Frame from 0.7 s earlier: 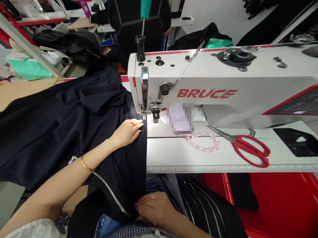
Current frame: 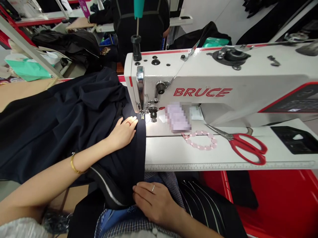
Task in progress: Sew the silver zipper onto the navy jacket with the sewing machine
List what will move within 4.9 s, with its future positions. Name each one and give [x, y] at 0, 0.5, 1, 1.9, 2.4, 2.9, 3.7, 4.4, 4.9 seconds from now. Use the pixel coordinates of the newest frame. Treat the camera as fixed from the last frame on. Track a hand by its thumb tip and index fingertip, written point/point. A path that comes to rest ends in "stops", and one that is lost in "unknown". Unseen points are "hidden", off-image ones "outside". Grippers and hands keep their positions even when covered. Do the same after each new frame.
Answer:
navy jacket with silver zipper: [89, 126] [92, 126] [93, 118] [88, 118] [87, 116] [89, 114] [75, 132] [57, 135] [74, 129]
left hand: [135, 129]/[139, 120] [135, 134]/[140, 126] [139, 126]/[142, 119] [139, 132]/[141, 120] [140, 135]/[142, 124] [136, 115]/[137, 113] [120, 156]/[116, 157] [111, 139]/[117, 135] [104, 140]/[108, 140]
right hand: [137, 197]/[134, 196] [142, 194]/[137, 193] [140, 177]/[136, 176] [140, 162]/[135, 161] [141, 151]/[137, 151] [140, 135]/[138, 134] [184, 119]/[176, 119] [135, 180]/[133, 172] [119, 176]/[112, 165]

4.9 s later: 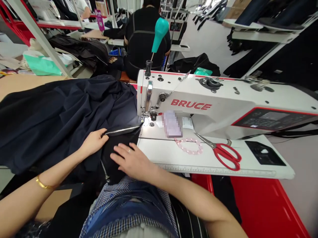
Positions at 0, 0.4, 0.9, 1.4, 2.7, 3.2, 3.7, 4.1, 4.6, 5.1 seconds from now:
navy jacket with silver zipper: [84, 122] [89, 120] [91, 118] [95, 117] [100, 115] [101, 112] [100, 111] [93, 117] [84, 123] [91, 125]
left hand: [107, 136]/[109, 137] [106, 128]/[107, 126] [117, 147]/[122, 139] [132, 142]/[135, 134] [140, 130]/[141, 123] [139, 128]/[141, 126] [140, 122]/[139, 122] [137, 131]/[144, 128] [124, 146]/[127, 146] [108, 142]/[110, 143]
right hand: [118, 169]/[113, 158] [122, 176]/[123, 179] [142, 149]/[142, 137] [144, 145]/[138, 140] [144, 141]/[139, 142] [144, 137]/[140, 139] [144, 130]/[141, 133] [145, 136]/[144, 140] [121, 187]/[125, 179] [140, 204]/[140, 205]

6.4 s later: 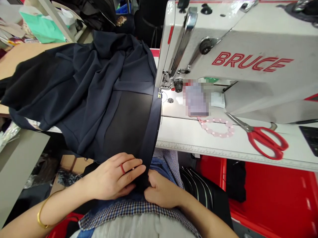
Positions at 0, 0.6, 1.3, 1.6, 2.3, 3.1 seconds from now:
navy jacket with silver zipper: [97, 106] [96, 103] [103, 97] [108, 90] [111, 89] [108, 90]
left hand: [134, 179]/[144, 168] [141, 174]/[150, 170] [151, 111]/[153, 102] [154, 105]/[158, 96] [155, 106]/[159, 99] [156, 113]/[159, 105]
right hand: [144, 188]/[137, 191] [158, 165]/[149, 160] [160, 164]/[150, 162] [157, 164]/[149, 162] [154, 161]/[147, 159] [158, 158]/[150, 156]

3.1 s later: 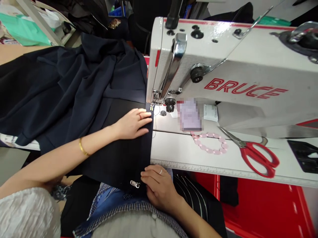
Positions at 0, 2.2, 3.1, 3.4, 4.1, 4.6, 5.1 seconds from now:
navy jacket with silver zipper: [92, 106] [89, 114] [93, 105] [91, 100] [86, 102] [90, 98] [89, 95]
left hand: [147, 127]/[151, 118] [55, 63]/[32, 25] [148, 121]/[150, 111] [148, 108]/[148, 104] [136, 122]/[140, 113] [147, 126]/[151, 117] [148, 111]/[149, 106]
right hand: [148, 181]/[140, 180] [150, 162]/[140, 161] [152, 160]/[144, 159] [153, 145]/[146, 145] [152, 143]/[148, 143] [151, 143]/[148, 143] [151, 127]/[151, 129]

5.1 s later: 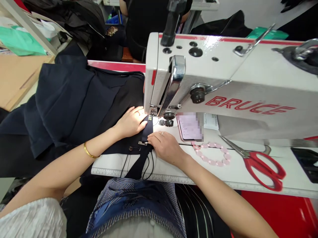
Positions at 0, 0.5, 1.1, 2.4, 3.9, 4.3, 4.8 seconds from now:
navy jacket with silver zipper: [84, 109] [77, 115] [71, 128] [80, 117] [103, 105] [96, 111] [79, 118]
left hand: [147, 122]/[147, 116] [140, 126]/[143, 119] [142, 158]/[142, 158] [145, 128]/[149, 122] [146, 114]/[141, 123] [140, 143]/[147, 133] [136, 134]/[142, 130]
right hand: [150, 140]/[150, 142] [146, 147]/[145, 147] [144, 158]/[135, 152] [145, 144]/[143, 139] [149, 141]/[148, 132] [146, 149]/[146, 146] [148, 148]/[146, 148]

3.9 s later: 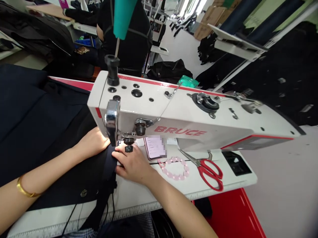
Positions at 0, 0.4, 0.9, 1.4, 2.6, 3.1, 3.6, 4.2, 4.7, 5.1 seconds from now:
navy jacket with silver zipper: [50, 132] [35, 142] outside [43, 138] [40, 138] [45, 138] outside [13, 148] [17, 135] [21, 135]
left hand: [110, 138]/[105, 147] [103, 173]/[111, 159] [96, 163]/[105, 156] [101, 168]/[107, 158] [101, 168]/[106, 158] [101, 168]/[107, 158] [98, 164]/[106, 158] [107, 169]/[114, 154] [107, 149]/[113, 144] [111, 160]/[113, 158]
right hand: [113, 168]/[113, 157] [108, 181]/[110, 175] [110, 179]/[109, 179] [111, 180]/[110, 178] [111, 179]/[110, 179] [111, 179]/[111, 178] [110, 178]/[110, 179] [111, 176]/[111, 178] [118, 159]/[115, 161] [118, 161]/[115, 161]

